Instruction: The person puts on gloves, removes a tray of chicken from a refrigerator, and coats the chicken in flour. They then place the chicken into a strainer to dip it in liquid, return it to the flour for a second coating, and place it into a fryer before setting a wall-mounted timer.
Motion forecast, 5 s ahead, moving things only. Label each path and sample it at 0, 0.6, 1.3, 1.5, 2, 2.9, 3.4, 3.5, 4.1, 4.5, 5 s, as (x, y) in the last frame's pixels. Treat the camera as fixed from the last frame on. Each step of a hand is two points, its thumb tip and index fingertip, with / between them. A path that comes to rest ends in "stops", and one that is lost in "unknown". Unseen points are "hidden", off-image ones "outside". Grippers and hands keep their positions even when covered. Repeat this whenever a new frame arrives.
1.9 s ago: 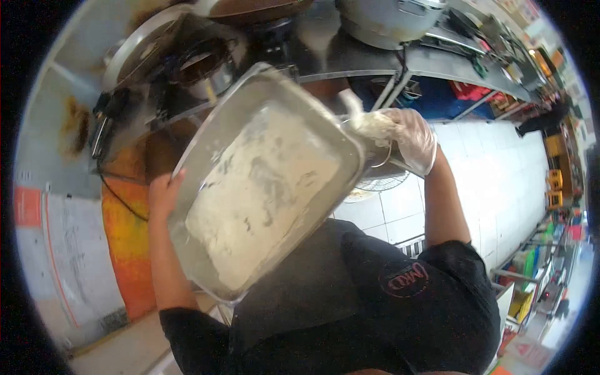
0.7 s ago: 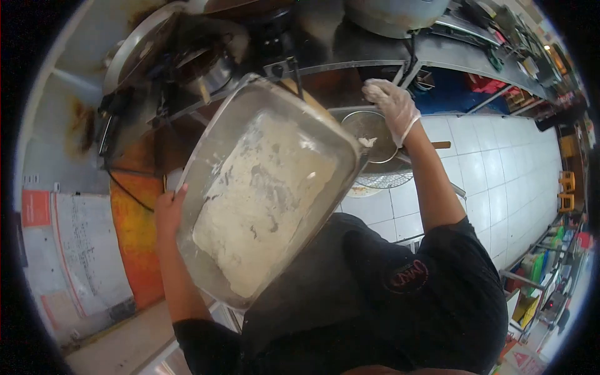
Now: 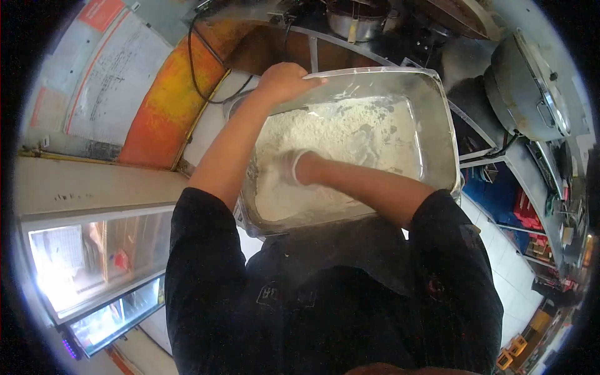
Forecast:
metal flour tray: (347, 150) (349, 153) (366, 156) (366, 154) (359, 161) (351, 164) (353, 160) (355, 160) (358, 159) (341, 159) (340, 158)
floured chicken piece: hidden (332, 139) (456, 190) (448, 190) hidden hidden hidden hidden hidden (445, 186) hidden
floured chicken piece: hidden hidden hidden hidden hidden hidden hidden (307, 165) (409, 158) (453, 194) (435, 186)
left hand: (326, 84)/(298, 88) (327, 82)/(300, 88) (328, 84)/(296, 89) (329, 85)/(297, 88) (337, 90)/(311, 91) (337, 94)/(309, 93) (337, 92)/(307, 91) (338, 92)/(308, 93) (320, 92)/(295, 97) (296, 102)/(270, 111) (293, 103)/(267, 111)
right hand: (287, 178)/(279, 168) (334, 147)/(333, 142) (450, 202)/(455, 190) (441, 204)/(445, 191) (424, 143)/(423, 128) (295, 161)/(301, 161) (298, 204)/(299, 189) (299, 185)/(303, 176) (423, 151)/(412, 146) (465, 185)/(458, 182) (441, 189)/(439, 183)

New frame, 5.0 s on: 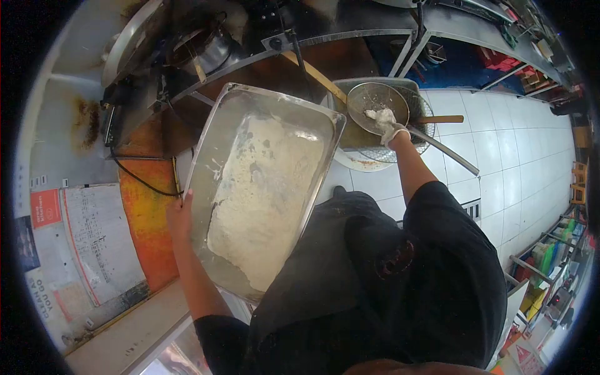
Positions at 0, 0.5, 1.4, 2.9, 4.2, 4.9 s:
metal flour tray: (262, 189) (261, 189) (258, 192) (253, 202) (187, 234) (143, 259)
metal-handled mesh strainer: (377, 108) (377, 108) (384, 117) outside (47, 95) (47, 95)
left hand: (189, 191)/(182, 212) (189, 190)/(184, 208) (187, 192)/(181, 210) (188, 206)/(190, 220) (147, 251)/(152, 260) (138, 271)/(144, 276)
right hand: (390, 119)/(384, 115) (393, 109)/(388, 108) (446, 164)/(455, 159) outside (211, 149)/(222, 139) (107, 213)/(111, 206)

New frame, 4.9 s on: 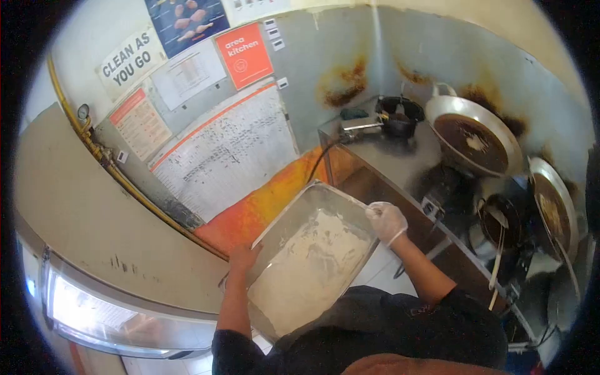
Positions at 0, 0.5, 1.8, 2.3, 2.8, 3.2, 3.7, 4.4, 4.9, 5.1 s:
metal flour tray: (307, 262) (261, 233) (262, 202) (264, 216) (257, 245) (239, 302) (228, 362) outside outside outside
left hand: (262, 245)/(250, 250) (222, 222)/(215, 229) (224, 212)/(221, 223) (225, 228)/(222, 240) (218, 260)/(217, 275) (209, 321)/(210, 333) outside outside outside outside
right hand: (369, 211)/(370, 211) (295, 150)/(299, 149) (280, 35)/(278, 29) (280, 34)/(276, 26) (277, 35)/(276, 31) (232, 214)/(229, 204) (184, 317)/(185, 309) outside outside outside

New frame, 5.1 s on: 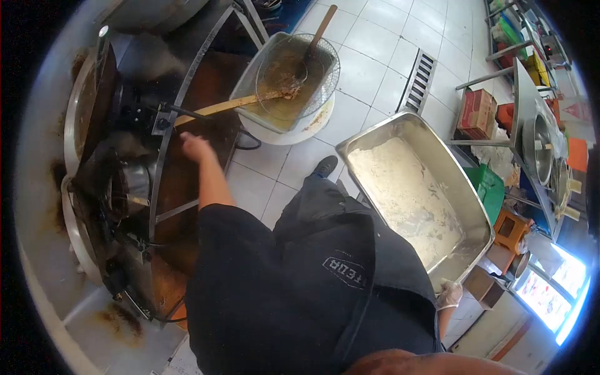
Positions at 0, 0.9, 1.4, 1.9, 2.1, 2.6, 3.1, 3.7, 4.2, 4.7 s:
metal flour tray: (414, 195) (409, 160) (422, 153) (414, 109) (410, 100) (406, 83) (406, 85) stops
black stove knob: (162, 123) (164, 124) (161, 131) (160, 135) (160, 130) (160, 131) stops
left hand: (187, 129)/(198, 133) (161, 124)/(172, 128) (163, 130)/(171, 131) (159, 135)/(164, 137) (159, 132)/(164, 137) (159, 132)/(162, 140) (159, 132)/(163, 140) (158, 135)/(164, 142) stops
right hand: (444, 281)/(442, 284) (449, 247)/(449, 250) (460, 234)/(459, 237) (474, 174)/(473, 179) (474, 159)/(473, 162) (471, 124)/(474, 132) (472, 127)/(473, 136) (471, 125)/(475, 137) (470, 135)/(474, 140) (470, 132)/(474, 143)

